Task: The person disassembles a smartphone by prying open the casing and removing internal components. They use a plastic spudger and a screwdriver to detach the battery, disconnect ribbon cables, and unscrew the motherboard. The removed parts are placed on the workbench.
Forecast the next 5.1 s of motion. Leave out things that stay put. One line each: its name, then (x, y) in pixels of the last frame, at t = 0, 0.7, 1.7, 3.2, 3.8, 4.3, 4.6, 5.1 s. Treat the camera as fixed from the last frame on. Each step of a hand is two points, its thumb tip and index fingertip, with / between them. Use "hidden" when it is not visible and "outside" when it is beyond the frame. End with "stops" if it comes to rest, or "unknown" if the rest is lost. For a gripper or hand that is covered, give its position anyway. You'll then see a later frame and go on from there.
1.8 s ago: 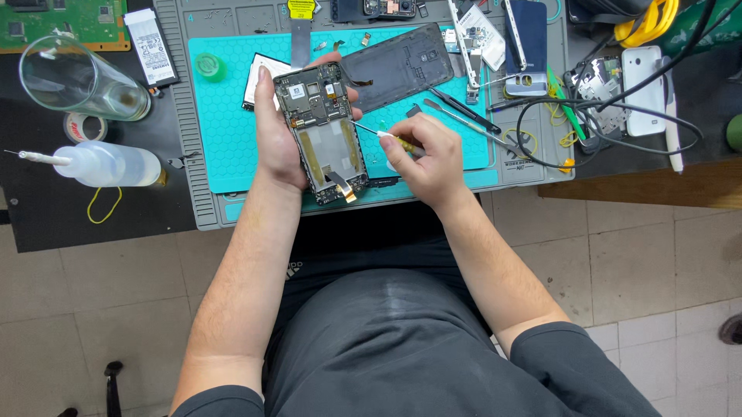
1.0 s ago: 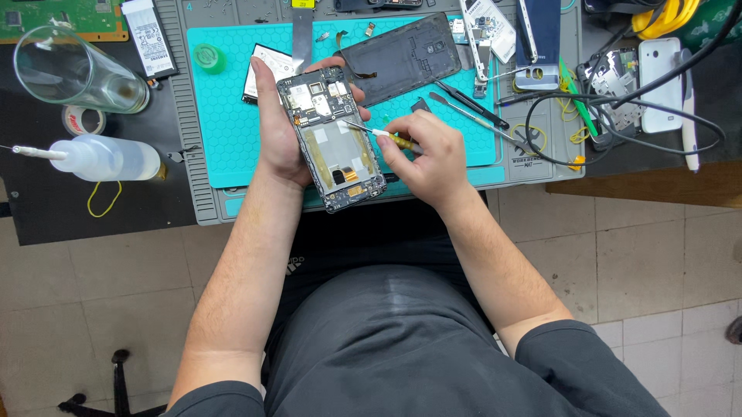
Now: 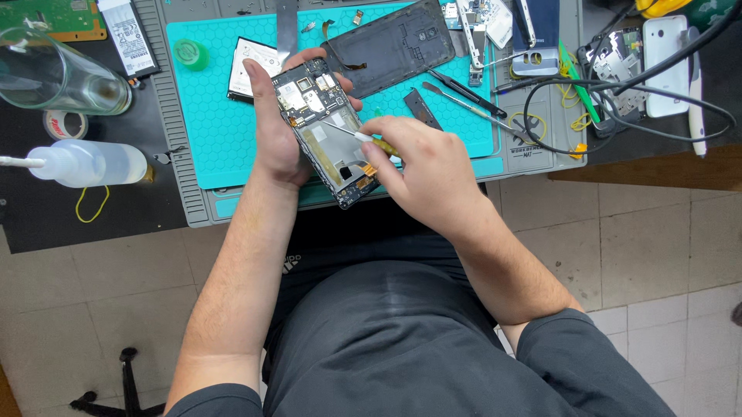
opened smartphone frame: (326, 132) (326, 132) (320, 122) (320, 117) (323, 119) (334, 131) stops
small yellow-handled screwdriver: (371, 140) (357, 146) (340, 143) (322, 136) (328, 137) (382, 103) (371, 91) (400, 71)
phone motherboard: (308, 94) (309, 94) (308, 90) (312, 90) (314, 88) (316, 92) (316, 72) (345, 46)
left hand: (246, 64)/(323, 56) (258, 69)/(321, 54) (259, 84)/(316, 52) (279, 87)/(312, 53) (283, 91)/(316, 51) (280, 82)/(308, 59) (271, 86)/(313, 47) (279, 86)/(316, 45)
right hand: (368, 145)/(364, 131) (355, 150)/(352, 141) (341, 151)/(345, 143) (331, 137)/(345, 142) (337, 136)/(346, 139) (331, 124)/(356, 93) (332, 94)/(336, 83) (360, 60)/(368, 68)

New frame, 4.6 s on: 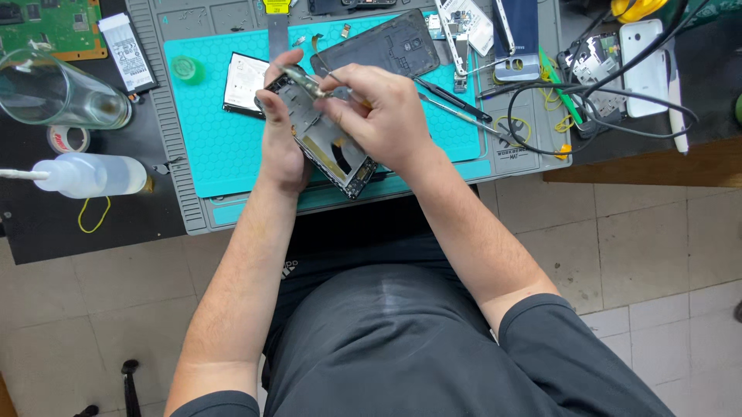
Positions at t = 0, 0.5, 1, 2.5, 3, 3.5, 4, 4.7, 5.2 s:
opened smartphone frame: (321, 138) (322, 133) (322, 134) (318, 128) (337, 136) (331, 138) (326, 154) (328, 158) (346, 114)
small yellow-handled screwdriver: (357, 98) (383, 78) (378, 85) (463, 72) (468, 89) (458, 108) (450, 140) (445, 139) (448, 131)
phone motherboard: (304, 82) (330, 57) (321, 64) (400, 64) (424, 80) (411, 129) (390, 140) (392, 146) (398, 148)
left hand: (260, 96)/(301, 59) (268, 96)/(305, 56) (260, 95)/(301, 57) (327, 176)/(329, 53) (387, 176)/(350, 87) (379, 167)/(336, 87) (365, 165)/(331, 97) (359, 135)/(362, 122) (373, 146)/(376, 138)
right hand: (320, 103)/(324, 92) (345, 70)/(353, 77) (344, 73)/(346, 80) (433, 72)/(433, 77) (449, 87)/(448, 88) (427, 120)/(422, 122) (398, 153)/(424, 136) (393, 147)/(424, 139) (404, 147)/(429, 134)

